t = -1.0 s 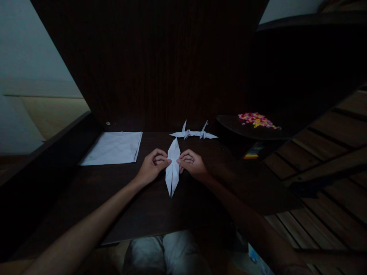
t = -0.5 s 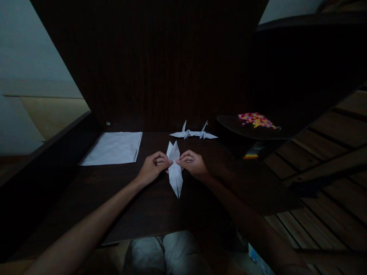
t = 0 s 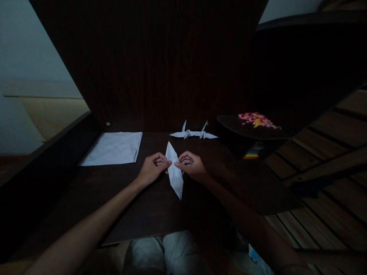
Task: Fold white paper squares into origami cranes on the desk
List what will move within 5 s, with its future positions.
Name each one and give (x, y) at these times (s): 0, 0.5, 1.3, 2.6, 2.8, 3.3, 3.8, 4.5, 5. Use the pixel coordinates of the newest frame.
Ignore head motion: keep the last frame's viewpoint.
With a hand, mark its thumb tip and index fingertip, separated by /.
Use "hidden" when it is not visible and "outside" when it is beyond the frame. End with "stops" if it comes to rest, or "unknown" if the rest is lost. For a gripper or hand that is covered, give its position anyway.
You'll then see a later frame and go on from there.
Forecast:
left hand: (172, 162)/(167, 164) (174, 161)/(169, 162) (174, 163)/(170, 161) (172, 162)/(172, 159) (174, 163)/(173, 162) (175, 163)/(175, 163) (174, 164)/(175, 164) (178, 166)/(177, 166) (172, 161)/(171, 160)
right hand: (175, 165)/(180, 162) (176, 163)/(181, 161) (179, 159)/(183, 157) (175, 165)/(179, 168) (175, 165)/(180, 170) (176, 164)/(179, 168) (177, 165)/(178, 167) (176, 166)/(179, 166) (179, 163)/(185, 147)

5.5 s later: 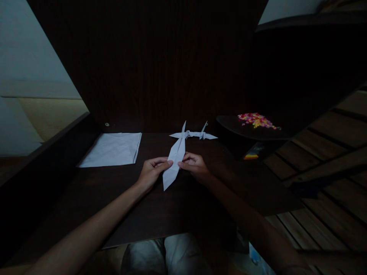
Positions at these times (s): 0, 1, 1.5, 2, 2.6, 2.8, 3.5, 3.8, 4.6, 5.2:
partly folded white origami paper: (174, 162) (175, 165) (175, 172) (174, 181) (174, 188) (173, 177) (173, 167) (174, 166) (174, 167) (175, 170)
left hand: (173, 163)/(173, 161) (175, 164)/(173, 164) (178, 170)/(176, 170) (181, 177)/(181, 177) (182, 184)/(181, 184) (179, 172)/(179, 172) (172, 161)/(165, 152) (168, 163)/(170, 158) (173, 164)/(171, 159) (173, 164)/(167, 158)
right hand: (179, 165)/(182, 163) (177, 162)/(182, 157) (176, 164)/(180, 163) (176, 163)/(177, 166) (182, 155)/(182, 165) (178, 163)/(177, 158) stops

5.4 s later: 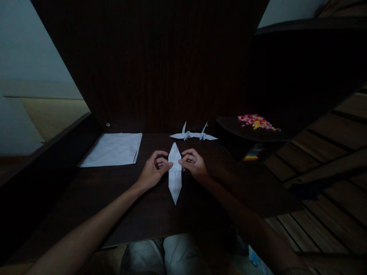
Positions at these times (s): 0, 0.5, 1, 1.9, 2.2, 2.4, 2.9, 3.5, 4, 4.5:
partly folded white origami paper: (175, 172) (173, 170) (174, 171) (172, 168) (172, 166) (171, 166) (171, 165) (172, 163) stops
left hand: (173, 164)/(167, 156) (172, 164)/(166, 164) (173, 165)/(170, 164) (170, 167)/(175, 161) (173, 164)/(172, 159) (173, 163)/(171, 157) (170, 165)/(170, 156) (170, 162)/(163, 150) (171, 165)/(169, 159) (172, 166)/(171, 158)
right hand: (179, 162)/(183, 156) (174, 168)/(180, 168) (176, 163)/(180, 169) (176, 166)/(172, 161) (178, 167)/(171, 160) (179, 169)/(171, 160) (175, 172)/(170, 166) (179, 169)/(173, 160) (177, 165)/(176, 160) (177, 166)/(176, 161)

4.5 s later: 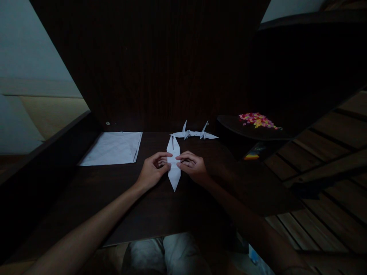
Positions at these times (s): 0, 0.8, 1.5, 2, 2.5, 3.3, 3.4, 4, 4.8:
left hand: (172, 165)/(172, 156) (174, 165)/(172, 158) (169, 163)/(170, 157) (169, 165)/(171, 157) (170, 163)/(171, 163) (171, 165)/(172, 165) (170, 165)/(172, 166) (171, 164)/(174, 161) (173, 165)/(174, 156)
right hand: (177, 165)/(176, 160) (177, 165)/(176, 161) (178, 165)/(174, 164) (180, 163)/(175, 163) (180, 163)/(177, 162) (177, 170)/(177, 167) (177, 169)/(177, 168) (178, 166)/(174, 163) (177, 165)/(171, 161)

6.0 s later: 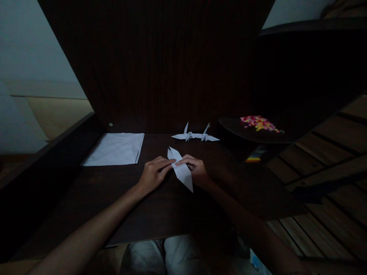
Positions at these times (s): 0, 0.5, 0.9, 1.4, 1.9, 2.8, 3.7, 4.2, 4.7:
partly folded white origami paper: (180, 168) (178, 157) (178, 157) (177, 155) (178, 154) (177, 158) (175, 164) (174, 168) (171, 163)
left hand: (174, 166)/(179, 162) (176, 170)/(181, 163) (175, 168)/(178, 162) (174, 166)/(175, 167) (175, 166)/(173, 166) (174, 164)/(175, 157) (176, 164)/(174, 167) (177, 166)/(176, 169) (174, 160)/(171, 167)
right hand: (178, 171)/(176, 166) (177, 168)/(177, 167) (177, 169)/(179, 164) (178, 166)/(180, 167) (179, 165)/(182, 163) (180, 160)/(182, 157) (179, 163)/(179, 169) (176, 165)/(179, 172) (173, 171)/(178, 177)

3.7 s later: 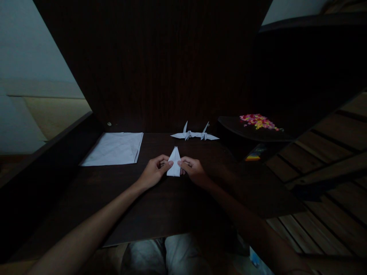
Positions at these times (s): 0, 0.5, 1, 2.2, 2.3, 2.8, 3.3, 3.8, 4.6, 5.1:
partly folded white origami paper: (174, 163) (173, 167) (170, 162) (173, 162) (173, 163) (174, 163) (174, 164) (175, 160) (176, 159) (177, 156)
right hand: (178, 162)/(178, 168) (175, 164)/(178, 171) (173, 170)/(177, 177) (175, 169)/(179, 177) (177, 166)/(180, 177) (178, 163)/(180, 173) (178, 161)/(179, 171) (178, 162)/(179, 166) (180, 161)/(181, 166) (181, 158)/(182, 162)

